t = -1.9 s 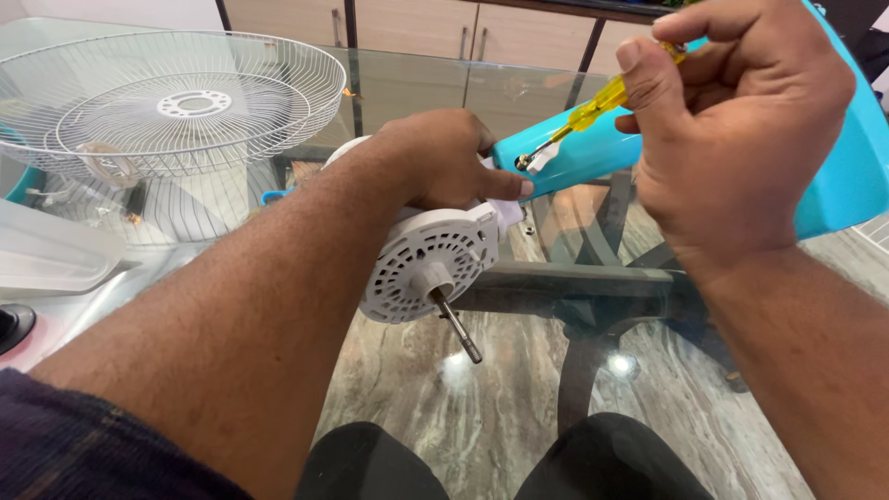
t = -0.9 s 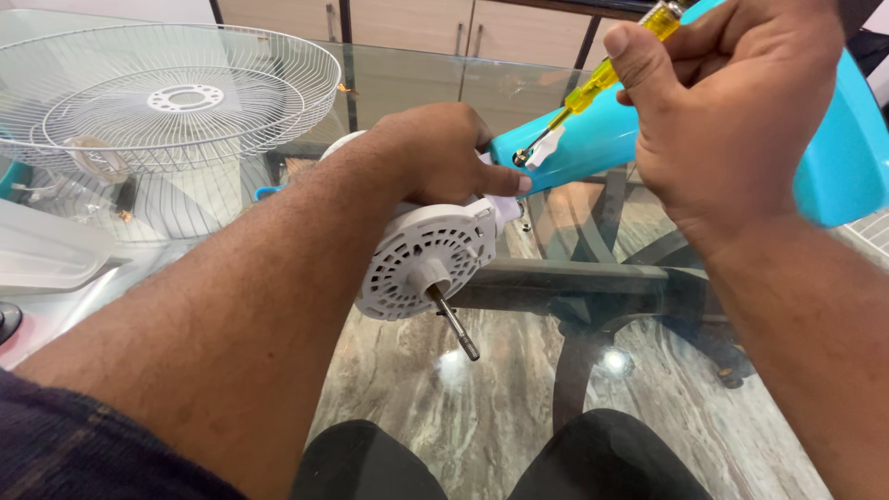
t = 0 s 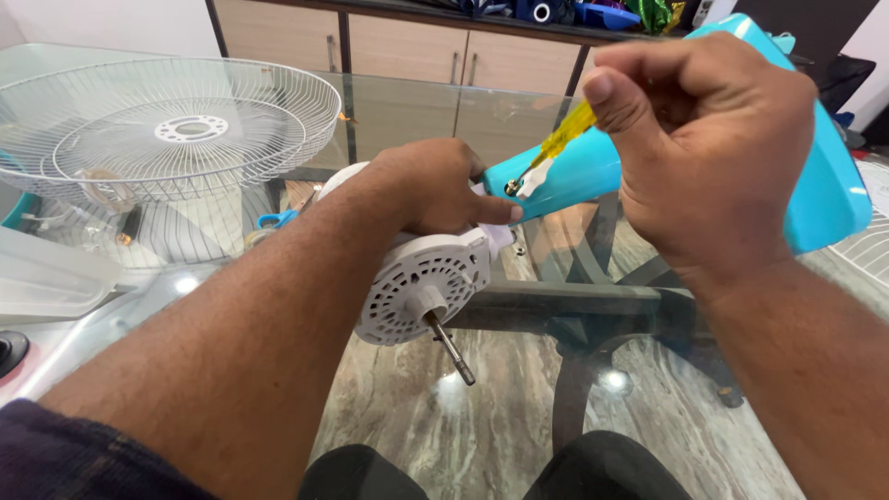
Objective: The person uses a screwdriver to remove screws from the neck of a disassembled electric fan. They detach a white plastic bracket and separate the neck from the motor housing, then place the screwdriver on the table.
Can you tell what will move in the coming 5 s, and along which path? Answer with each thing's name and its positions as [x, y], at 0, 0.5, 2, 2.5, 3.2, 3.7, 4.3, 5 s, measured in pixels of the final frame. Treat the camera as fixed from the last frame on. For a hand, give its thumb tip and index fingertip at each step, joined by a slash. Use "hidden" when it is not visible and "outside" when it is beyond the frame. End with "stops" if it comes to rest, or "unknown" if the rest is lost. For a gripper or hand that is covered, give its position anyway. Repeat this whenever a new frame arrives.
yellow-handled screwdriver: [569, 129] [587, 122] [581, 131] [582, 128] [580, 129] [579, 119] [566, 123] [618, 129]
right hand: [588, 79]/[609, 69] [621, 68]/[625, 68] [610, 82]/[622, 66] [616, 98]/[637, 75] [602, 76]/[634, 62] [600, 74]/[619, 49] [582, 100]/[601, 73] [656, 80]/[697, 89]

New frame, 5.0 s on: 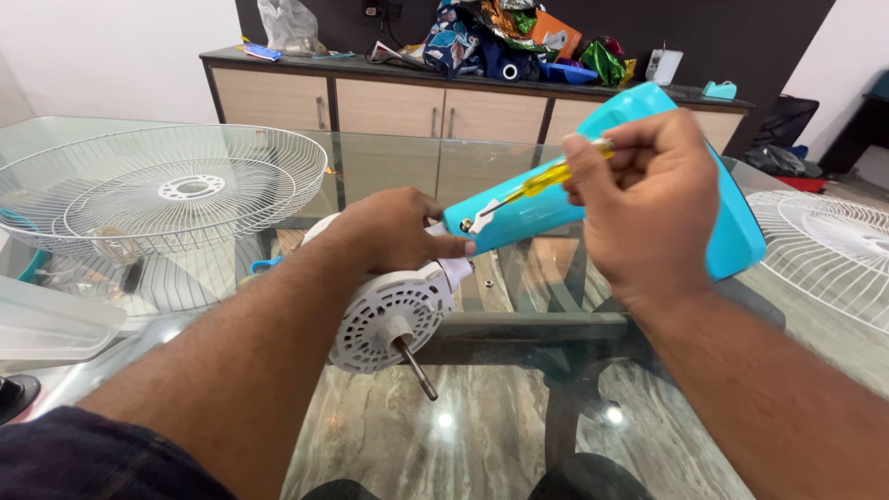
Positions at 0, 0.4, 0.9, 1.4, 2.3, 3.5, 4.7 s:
yellow-handled screwdriver: [546, 181] [585, 280] [568, 207] [522, 187] [511, 183] [507, 177] [493, 177]
turquoise fan body with white motor: [535, 203] [542, 201] [532, 206] [525, 217] [523, 217] [527, 213] [519, 213]
left hand: [469, 256]/[447, 240] [464, 226]/[449, 240] [468, 237]/[455, 237] [462, 250]/[450, 232] stops
right hand: [568, 143]/[602, 148] [600, 235]/[616, 236] [601, 166]/[621, 155] [537, 152]/[570, 152] [513, 142]/[551, 138] [508, 130]/[527, 116] [507, 147]/[515, 125]

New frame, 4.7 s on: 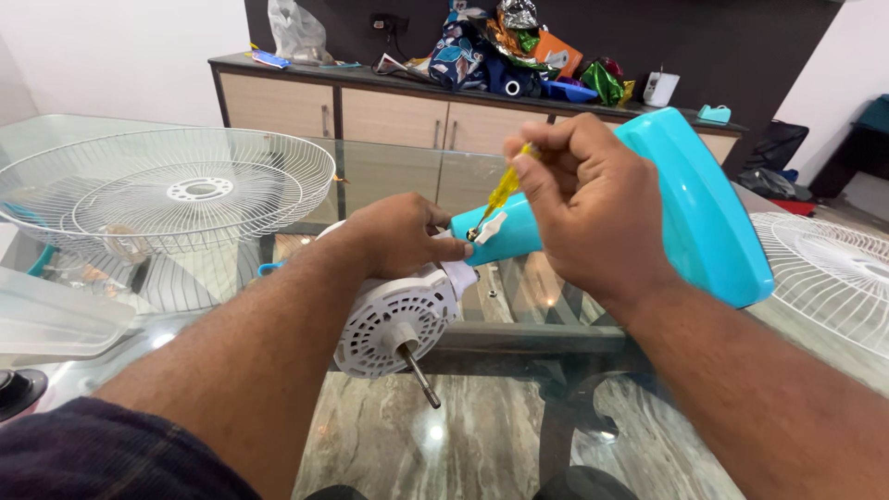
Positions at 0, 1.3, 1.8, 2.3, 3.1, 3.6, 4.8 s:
yellow-handled screwdriver: [503, 190] [496, 196] [518, 197] [696, 266] [717, 347] [726, 385] [724, 393]
turquoise fan body with white motor: [524, 226] [521, 225] [533, 229] [542, 206] [530, 221] [539, 222] [542, 221]
left hand: [463, 257]/[452, 247] [463, 255]/[454, 246] [465, 254]/[455, 244] [412, 170]/[405, 172] [388, 362]/[351, 234] [362, 323]/[346, 219] [458, 241]/[470, 260]
right hand: [518, 162]/[526, 141] [502, 166]/[511, 140] [532, 161]/[568, 167] [732, 224]/[728, 204] [638, 292]/[654, 282] [652, 301]/[668, 309] [657, 303]/[671, 301]

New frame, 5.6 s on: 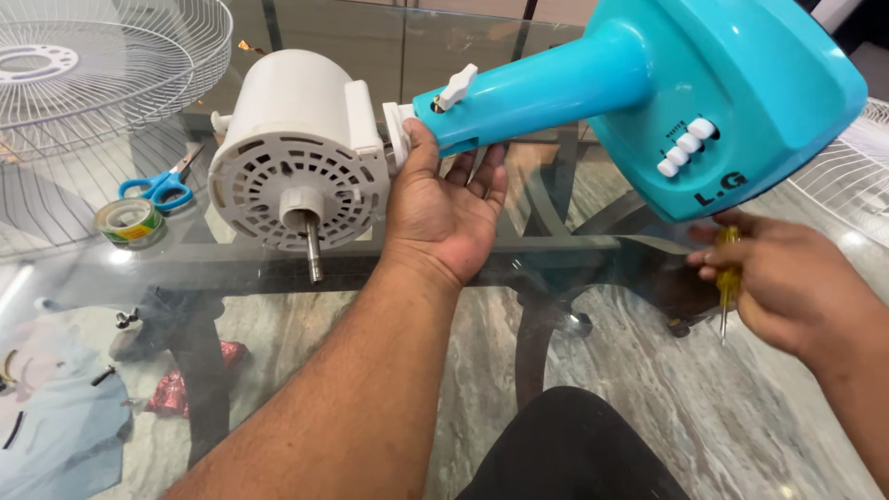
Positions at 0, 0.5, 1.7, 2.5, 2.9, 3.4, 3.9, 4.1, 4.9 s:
yellow-handled screwdriver: [728, 278] [624, 214] [478, 87] [472, 32] [459, 31] [465, 27] [447, 21] [441, 30] [454, 17]
turquoise fan body with white motor: [535, 94] [534, 102] [477, 128] [508, 118] [501, 116] [511, 114] [511, 113] [510, 113] [519, 107]
right hand: [709, 247]/[699, 229] [620, 179]/[599, 192] [453, 107]/[469, 103] [473, 6]/outside [467, 2]/outside outside/[503, 3] outside outside outside

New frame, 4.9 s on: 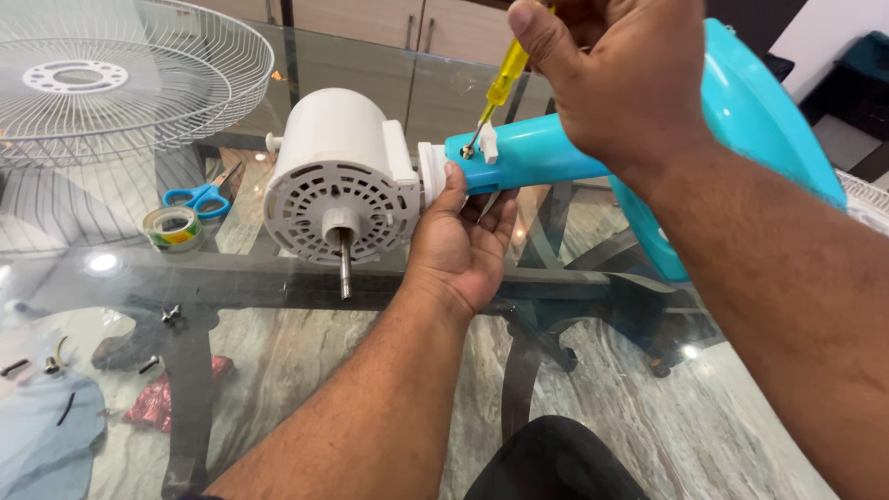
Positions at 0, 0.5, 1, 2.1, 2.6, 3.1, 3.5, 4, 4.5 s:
yellow-handled screwdriver: [506, 76] [498, 90] [508, 91] [509, 89] [516, 90] [509, 104] [518, 100] outside [846, 292]
turquoise fan body with white motor: [542, 150] [536, 152] [534, 154] [533, 157] [536, 153] [529, 157] [536, 155] [568, 144] [567, 132]
left hand: [451, 166]/[478, 168] [450, 166]/[480, 168] [450, 166]/[478, 168] [451, 164]/[477, 168] [451, 165]/[479, 167] [442, 161]/[477, 164] [427, 161]/[464, 160] [439, 153]/[477, 162] [478, 164]/[441, 167]
right hand: [514, 14]/[541, 23] [511, 35]/[530, 41] [519, 17]/[537, 43] [539, 36]/[538, 47] [506, 49]/[550, 62] [509, 68]/[526, 69] [539, 47]/[516, 64] [813, 120]/[869, 92] [730, 198]/[745, 156]

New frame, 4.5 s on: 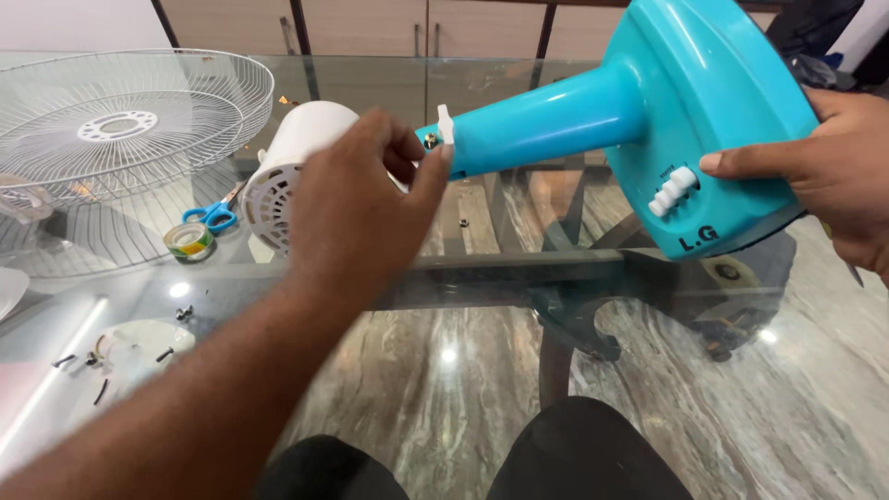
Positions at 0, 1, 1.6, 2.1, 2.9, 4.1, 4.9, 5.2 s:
left hand: [439, 163]/[409, 169] [390, 174]/[421, 130] [457, 143]/[449, 118] [441, 77]/[419, 122] [443, 118]/[439, 85] [443, 142]/[455, 81] [474, 118]/[423, 135] [458, 98]/[435, 140]
right hand: [710, 170]/[728, 125] [704, 173]/[728, 125] [699, 204]/[710, 163] [683, 231]/[717, 211] [677, 233]/[713, 217] [679, 234]/[715, 222] [670, 224]/[717, 206] [670, 219]/[717, 206]

